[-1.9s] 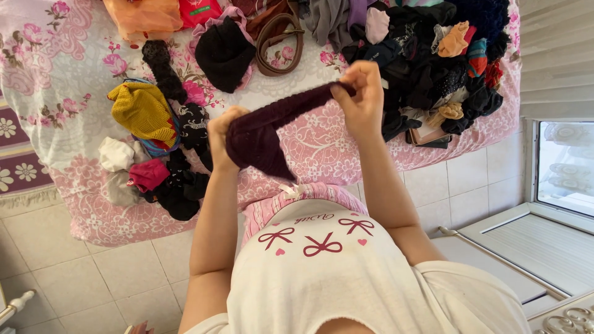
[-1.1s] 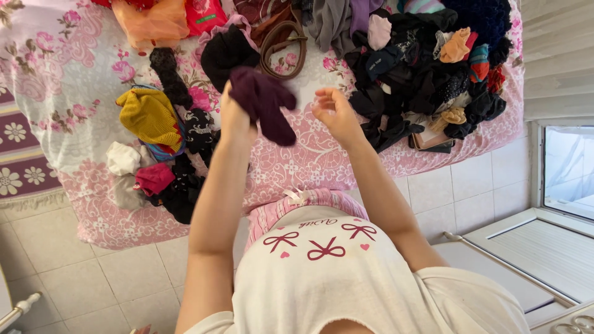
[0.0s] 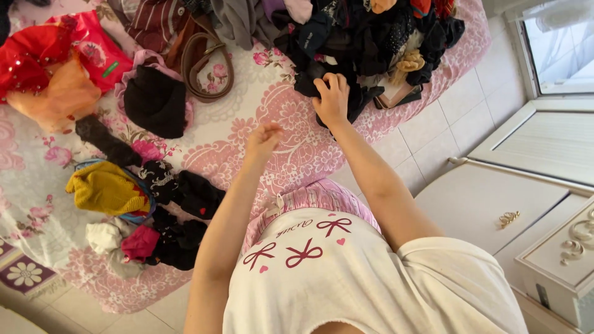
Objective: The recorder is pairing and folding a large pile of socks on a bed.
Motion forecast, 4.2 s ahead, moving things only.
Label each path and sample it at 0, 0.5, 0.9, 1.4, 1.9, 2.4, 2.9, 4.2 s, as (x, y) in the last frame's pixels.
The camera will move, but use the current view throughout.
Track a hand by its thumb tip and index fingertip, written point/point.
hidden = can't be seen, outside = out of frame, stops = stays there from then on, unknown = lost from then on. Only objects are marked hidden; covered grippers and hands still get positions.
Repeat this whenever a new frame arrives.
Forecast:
black sock with colorful emblem: (316, 82) (294, 147) (284, 174) (266, 183) (229, 204) (216, 180) (219, 169) (236, 170)
black sock: hidden hidden hidden hidden hidden (211, 217) (217, 202) (203, 206)
left hand: (280, 132)/(277, 124) (284, 146)/(277, 122) (294, 192)/(281, 177) (256, 191)/(251, 200) (220, 187)/(204, 172) (148, 212)/(147, 197) (158, 196)/(160, 184) (156, 197)/(158, 208)
right hand: (316, 98)/(314, 82) (301, 155)/(293, 117) (293, 168)/(296, 153) (299, 187)/(311, 189) (273, 224)/(271, 182) (330, 125)/(315, 128) (321, 134)/(306, 132) (316, 118)/(302, 129)

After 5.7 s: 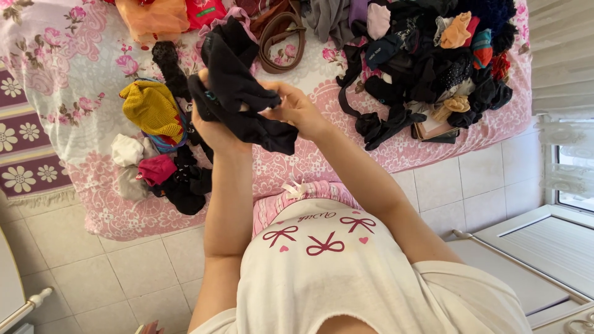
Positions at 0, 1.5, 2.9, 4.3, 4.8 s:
black sock with colorful emblem: (237, 93) (266, 91) (307, 97) (299, 115) (294, 123)
black sock: (260, 130) (258, 111) stops
left hand: (188, 85)/(204, 75) (210, 91)/(192, 101) (276, 102)/(263, 89) (290, 105)/(285, 101) (280, 105)/(280, 96)
right hand: (274, 110)/(270, 75) (328, 86)/(334, 65) (344, 74)/(333, 78) (320, 100)/(322, 83) (315, 111)/(316, 104)

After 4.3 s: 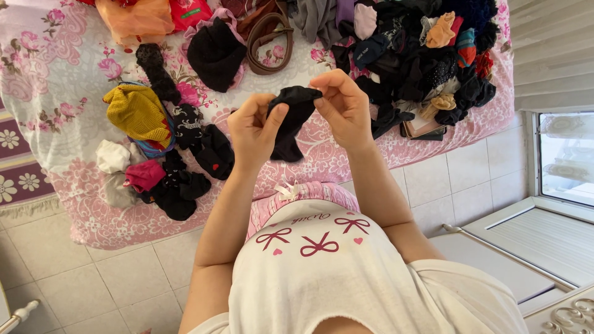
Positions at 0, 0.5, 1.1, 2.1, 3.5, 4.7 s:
black sock with colorful emblem: (291, 116) (287, 124) (288, 126) (300, 92) (301, 115) (298, 107)
left hand: (282, 106)/(277, 102) (273, 106)/(272, 97) (262, 105)/(266, 103) (260, 107)/(267, 79) (267, 96)/(275, 106) (297, 122)/(281, 107)
right hand: (313, 100)/(314, 84) (308, 112)/(309, 105) (313, 114)/(322, 95) (309, 95)/(310, 84) (327, 89)/(313, 88) (328, 94)/(315, 95)

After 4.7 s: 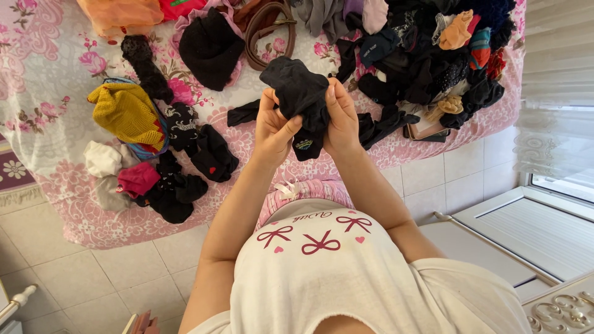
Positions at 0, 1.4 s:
left hand: (298, 117)/(281, 99) outside
right hand: (332, 87)/(318, 87) (306, 107)/(304, 86)

